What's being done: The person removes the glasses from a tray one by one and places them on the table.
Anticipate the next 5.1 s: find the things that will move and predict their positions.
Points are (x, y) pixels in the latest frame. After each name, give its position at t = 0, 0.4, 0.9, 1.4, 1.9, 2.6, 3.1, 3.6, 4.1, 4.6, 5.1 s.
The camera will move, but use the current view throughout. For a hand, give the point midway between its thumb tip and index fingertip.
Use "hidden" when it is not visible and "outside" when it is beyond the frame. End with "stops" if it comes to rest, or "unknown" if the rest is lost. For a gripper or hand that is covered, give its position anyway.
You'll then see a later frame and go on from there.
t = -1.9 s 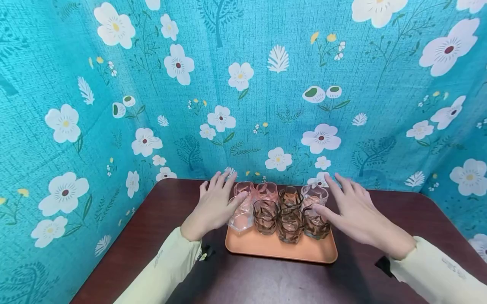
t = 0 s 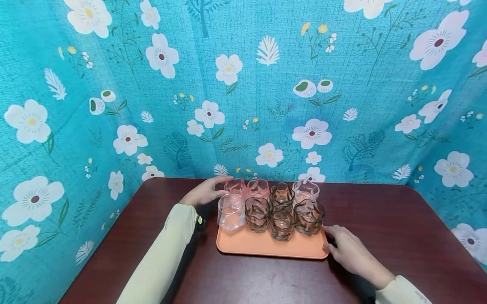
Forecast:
pink glass tumbler: (235, 189) (235, 189) (235, 189) (235, 189) (234, 188) (216, 182) (214, 182) (217, 182) stops
left hand: (235, 186) (236, 187) (237, 187) (237, 188) (237, 187) (219, 176) (217, 176) (220, 177) (215, 176) (227, 203) (235, 207)

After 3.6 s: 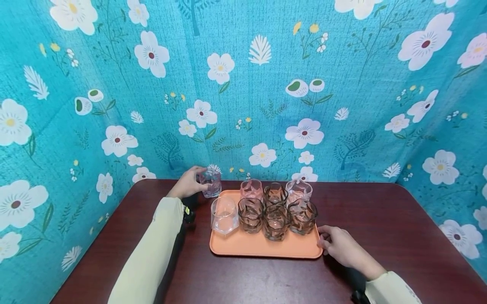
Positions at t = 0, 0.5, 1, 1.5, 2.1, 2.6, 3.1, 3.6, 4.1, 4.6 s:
clear faceted glass: (224, 216) (224, 216) (224, 216) (225, 217) (224, 217) (225, 216) (201, 204) (185, 197) (185, 185) (187, 183)
left hand: (213, 177) (208, 176) (220, 204) (229, 208) (229, 207) (228, 207) (204, 196) (188, 189) (187, 176) (190, 174)

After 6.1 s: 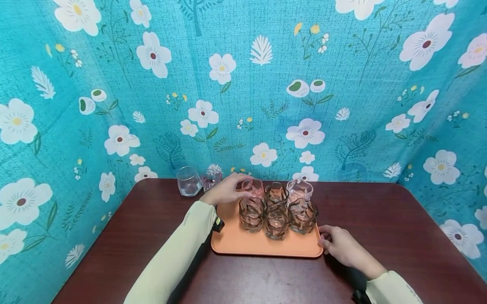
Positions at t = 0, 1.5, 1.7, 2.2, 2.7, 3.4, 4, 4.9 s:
pink glass tumbler: (253, 189) (242, 190) (241, 190) (231, 192) (206, 197) stops
left hand: (257, 187) (250, 187) (248, 188) (237, 187) (212, 191) (208, 195) (212, 193) (256, 206)

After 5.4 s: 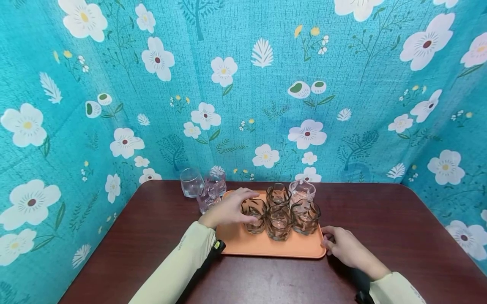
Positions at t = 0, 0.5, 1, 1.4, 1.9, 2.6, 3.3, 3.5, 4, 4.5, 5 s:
smoky brown glass tumbler: (253, 216) (254, 217) (239, 217) (205, 216) (185, 215) (186, 203) stops
left hand: (263, 208) (263, 210) (248, 211) (213, 213) (193, 208) (192, 197) (199, 191) (212, 191) (251, 194) (279, 192) (283, 192)

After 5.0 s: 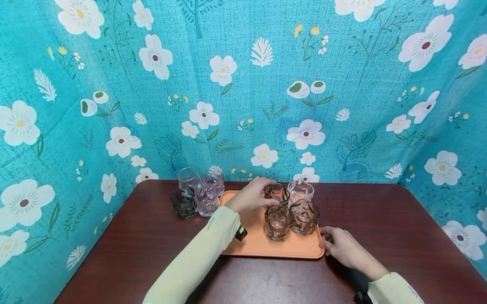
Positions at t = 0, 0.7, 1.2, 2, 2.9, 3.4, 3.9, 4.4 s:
smoky brown glass tumbler: (276, 194) (275, 194) (271, 196) (265, 199) (255, 203) (251, 205) (229, 207) (195, 226)
left hand: (282, 192) (282, 192) (277, 193) (270, 195) (262, 197) (257, 198) (236, 202) (203, 222)

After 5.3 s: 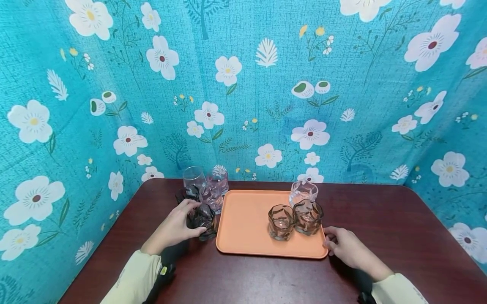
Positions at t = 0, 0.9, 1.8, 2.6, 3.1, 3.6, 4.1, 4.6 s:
smoky brown glass tumbler: (281, 222) (281, 222) (281, 222) (281, 223) (281, 223) (270, 217) (251, 209) (220, 206)
left hand: (207, 218) (212, 208) (272, 210) (290, 216) (289, 216) (277, 212) (258, 205) (226, 201)

